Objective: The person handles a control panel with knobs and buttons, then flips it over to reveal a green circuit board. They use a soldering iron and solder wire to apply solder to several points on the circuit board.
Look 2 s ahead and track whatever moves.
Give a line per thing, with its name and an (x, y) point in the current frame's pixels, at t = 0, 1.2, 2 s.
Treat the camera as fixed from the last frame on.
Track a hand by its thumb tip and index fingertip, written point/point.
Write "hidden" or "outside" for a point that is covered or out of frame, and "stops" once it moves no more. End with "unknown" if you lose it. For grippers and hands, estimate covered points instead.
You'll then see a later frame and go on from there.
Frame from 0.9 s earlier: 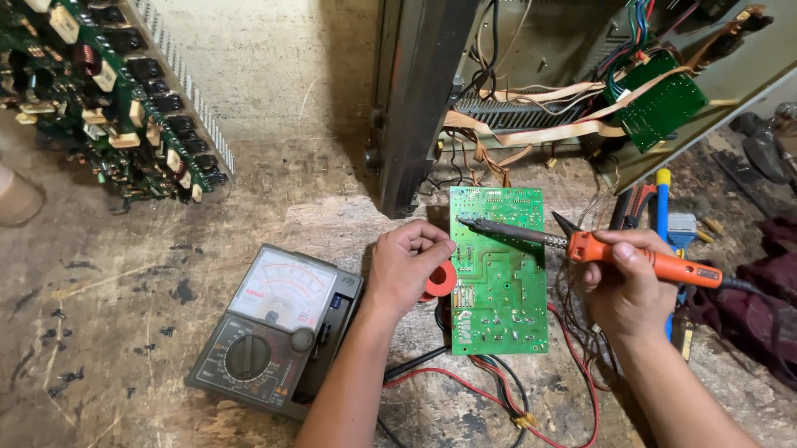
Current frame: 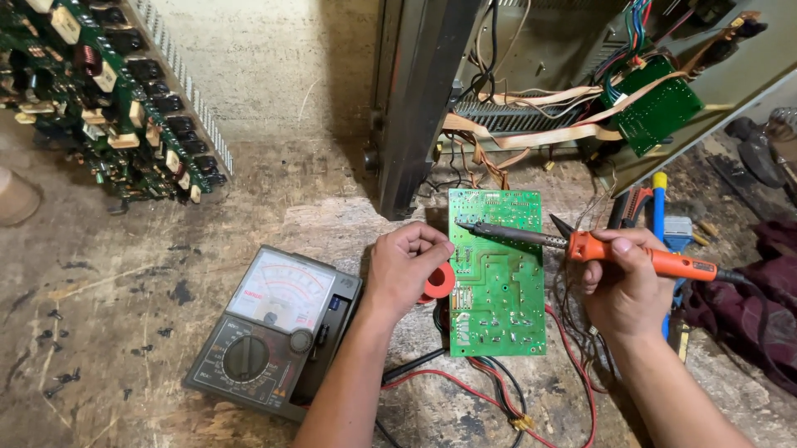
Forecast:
orange soldering iron: (590, 248) (729, 260) outside
red solder wire spool: (437, 280) (448, 287) outside
blue desoldering pump with yellow cap: (659, 236) (659, 236) (708, 344)
left hand: (451, 246)/(450, 251) (402, 223)/(381, 205) outside
right hand: (617, 242)/(603, 239) (660, 306)/(693, 260) outside

